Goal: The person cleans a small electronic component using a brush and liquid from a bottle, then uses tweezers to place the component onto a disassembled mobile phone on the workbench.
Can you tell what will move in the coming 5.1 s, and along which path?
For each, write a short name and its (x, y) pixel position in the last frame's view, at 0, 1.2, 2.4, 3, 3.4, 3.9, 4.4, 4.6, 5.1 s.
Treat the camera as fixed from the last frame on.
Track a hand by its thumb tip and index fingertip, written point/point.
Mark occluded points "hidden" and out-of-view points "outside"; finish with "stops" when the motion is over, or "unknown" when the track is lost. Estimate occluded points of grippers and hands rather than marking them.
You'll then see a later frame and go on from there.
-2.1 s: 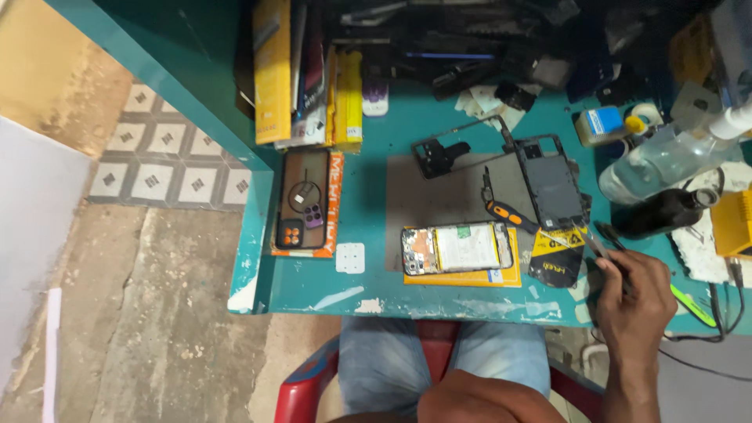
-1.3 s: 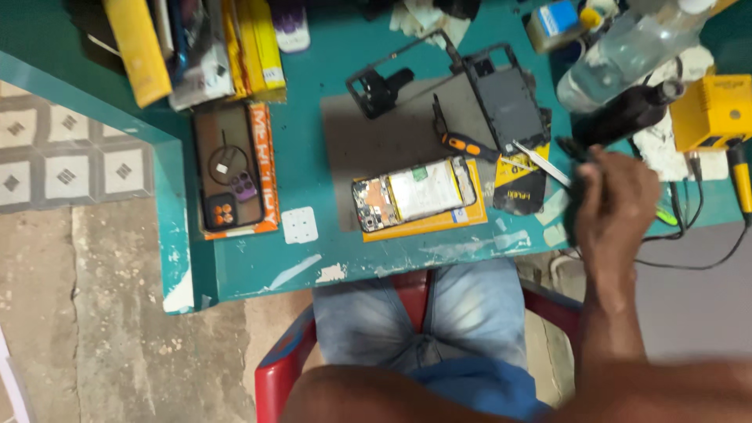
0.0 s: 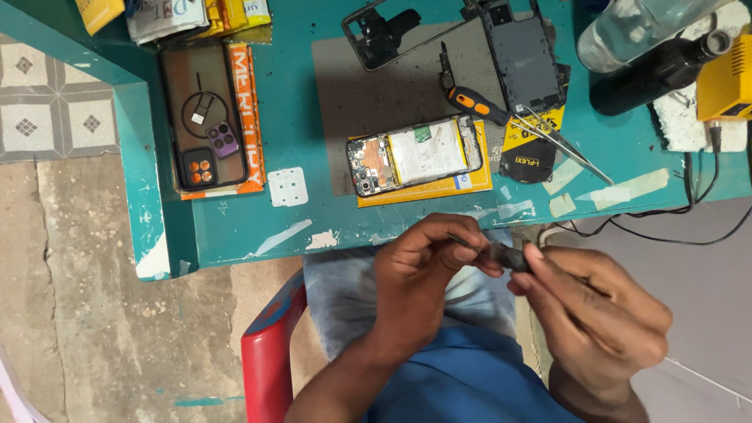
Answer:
green and black toothbrush: (552, 282) (527, 277) (502, 280) (499, 280) (500, 280) (496, 276) (486, 279) (487, 281) (483, 287)
small circuit board: (468, 246) (467, 227) (475, 234) (475, 234) (474, 234) (467, 232) (459, 234) (456, 232) (453, 240)
left hand: (470, 250)/(476, 240) (467, 246)/(470, 239) (471, 246)/(468, 228) (468, 245)/(465, 230) (465, 245)/(466, 230) (466, 243)/(464, 225) (462, 240)/(460, 225) (459, 237)/(458, 224) (454, 239)/(455, 229)
right hand: (519, 266)/(539, 242) (503, 248)/(517, 233) (501, 240)/(513, 225) (494, 238)/(509, 223) (497, 238)/(508, 218) (495, 240)/(507, 223) (485, 245)/(496, 231) (485, 243)/(494, 227) (482, 249)/(492, 234)

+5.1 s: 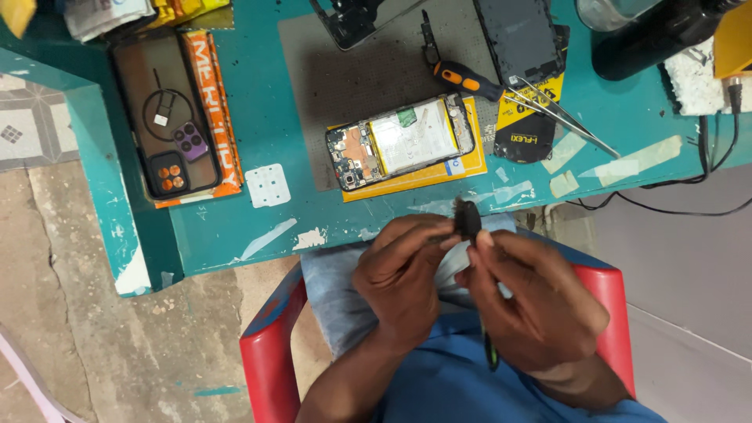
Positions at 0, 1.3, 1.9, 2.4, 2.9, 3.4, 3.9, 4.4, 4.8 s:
green and black toothbrush: (479, 287) (500, 241) (494, 240) (493, 238) (493, 236) (484, 239) (487, 243) (491, 245) (493, 248)
small circuit board: (447, 235) (436, 236) (440, 235) (442, 237) (439, 229) (435, 242) (436, 250) stops
left hand: (448, 234)/(448, 223) (437, 252)/(445, 237) (432, 251)/(451, 246) (434, 251)/(452, 253) (428, 247)/(447, 240) (427, 258)/(446, 256) (426, 263)/(445, 261) (419, 260)/(441, 265) (420, 260)/(441, 256)
right hand: (478, 246)/(487, 231) (501, 228)/(494, 241) (487, 232)/(483, 237) (483, 232)/(482, 235) (484, 233)/(476, 246) (474, 248)/(461, 248) (469, 262)/(459, 259) (472, 261)/(464, 260) (476, 260)/(469, 263)

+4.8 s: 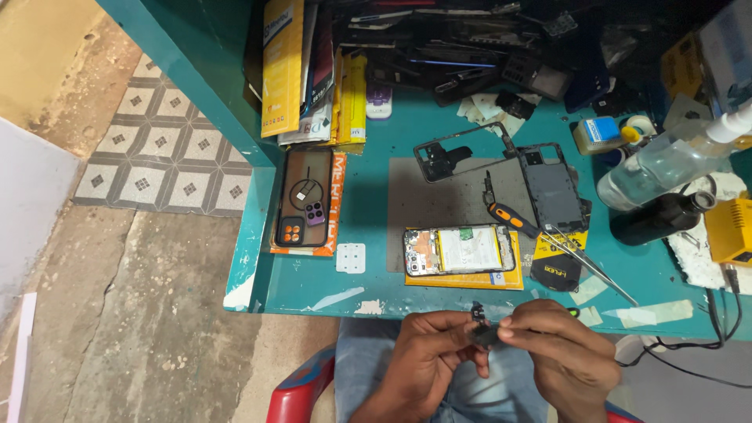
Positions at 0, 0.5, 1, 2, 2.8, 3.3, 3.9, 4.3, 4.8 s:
green and black toothbrush: (531, 324) (525, 331) (527, 331) (546, 343) (532, 352) (528, 363) (639, 246) (623, 253) (623, 253)
metal tweezers: (592, 266) (592, 266) (592, 266) (592, 266) (592, 266) (592, 266) (592, 266) (594, 254) (607, 304)
small circuit board: (481, 322) (477, 323) (478, 327) (484, 315) (486, 322) (497, 336) (490, 324) (502, 326) (558, 292)
left hand: (468, 325)/(486, 328) (467, 326)/(484, 328) (470, 330)/(487, 336) (479, 320)/(484, 310) (487, 331)/(488, 319) (484, 342)/(490, 328) (489, 335)/(495, 322) (494, 333)/(509, 320) (529, 292)/(557, 282)
right hand: (515, 334)/(511, 329) (514, 340)/(505, 331) (513, 338)/(507, 333) (525, 336)/(536, 323) (525, 332)/(534, 323) (528, 340)/(540, 331) (627, 239)/(625, 225) (606, 266)/(609, 257) (599, 312)/(617, 300)

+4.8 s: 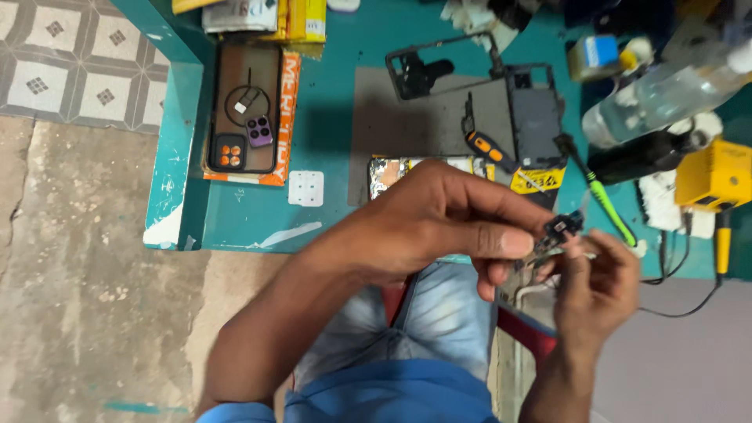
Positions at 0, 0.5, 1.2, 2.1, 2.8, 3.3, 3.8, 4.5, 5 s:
metal tweezers: (584, 241) hidden hidden (544, 212) (552, 212) (550, 214) (550, 213) (544, 214) (540, 214)
small circuit board: (548, 239) (581, 243) (595, 235) (535, 268) (523, 288) (520, 301) (523, 317) (523, 317) hidden
left hand: (514, 241)/(546, 226) (567, 234)/(600, 231) (584, 222)/(613, 223) (530, 272)/(547, 262) (535, 303)/(541, 283) (535, 301)/(533, 299) (542, 315)/(541, 311) (539, 310)/(539, 313) (554, 410)/(558, 421)
right hand: (573, 249)/(593, 236) (533, 247)/(524, 246) (527, 243)/(518, 248) (519, 253)/(529, 222) (533, 241)/(537, 223) (534, 240)/(536, 224) (533, 236)/(534, 222) (527, 238)/(530, 222) (527, 238)/(527, 221)

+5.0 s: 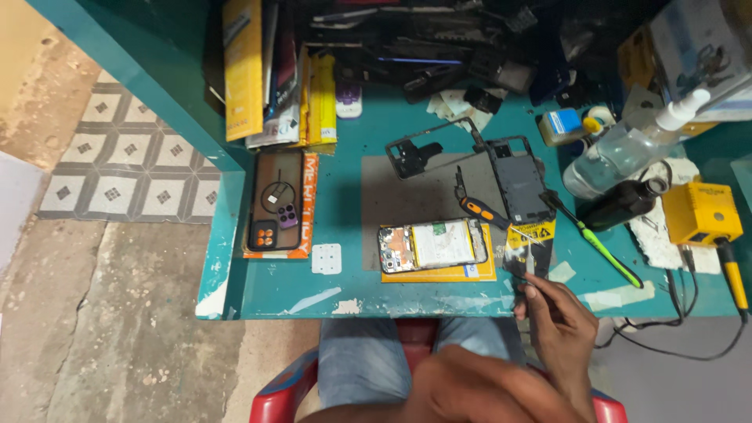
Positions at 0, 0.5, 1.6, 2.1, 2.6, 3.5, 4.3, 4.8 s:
green and black toothbrush: (591, 237) (591, 237) (596, 238) (560, 311) (594, 289) (592, 226) stops
metal tweezers: (529, 264) (533, 263) (569, 231) stops
small circuit board: hidden hidden (455, 299) (459, 298) (465, 306) (477, 329) (480, 325) (482, 318)
left hand: outside outside (452, 314)/(452, 296) (461, 313)/(458, 293) (463, 319)/(462, 298) (467, 340)/(475, 320) (474, 337)/(475, 312) (474, 327)/(470, 303)
right hand: (529, 289)/(527, 272) (531, 290)/(531, 273) (598, 246)/(592, 233) (519, 313)/(526, 286) (573, 265)/(559, 243) (486, 324)/(488, 302) (491, 317)/(495, 306) (490, 322)/(500, 313)

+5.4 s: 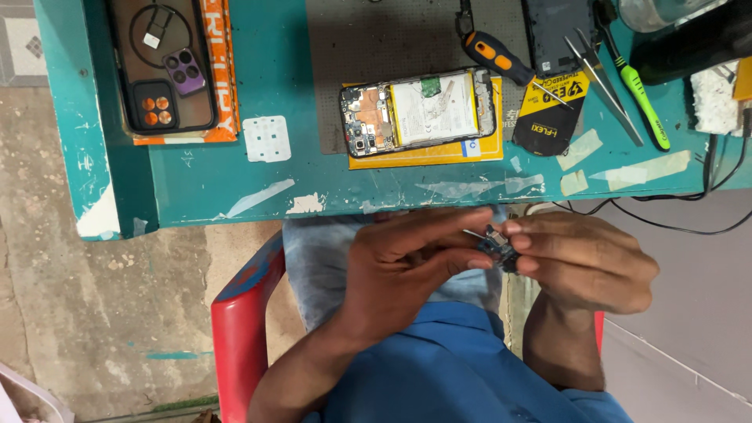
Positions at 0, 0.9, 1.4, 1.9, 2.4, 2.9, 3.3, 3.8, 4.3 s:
small circuit board: (493, 247) (492, 238) (487, 231) (527, 144) (531, 147) (526, 139) (527, 136) (527, 132) (527, 128)
opened phone with exposed battery: (417, 112) (417, 112) (417, 112) (417, 112) (409, 122) (406, 130) (398, 120) (401, 124) (415, 113)
left hand: (475, 258)/(482, 214) (466, 251)/(468, 221) (455, 247)/(455, 215) (407, 159)/(390, 88) (398, 176)/(377, 69) (384, 188)/(363, 78) (391, 180)/(356, 92) (386, 177)/(367, 124) (390, 163)/(371, 121)
right hand: (509, 259)/(526, 255) (514, 239)/(526, 222) (515, 226)/(520, 211) (546, 154)/(554, 142) (552, 156)/(557, 148) (543, 143)/(554, 128) (405, 135)/(402, 121) (405, 125)/(388, 110) (532, 143)/(549, 108)

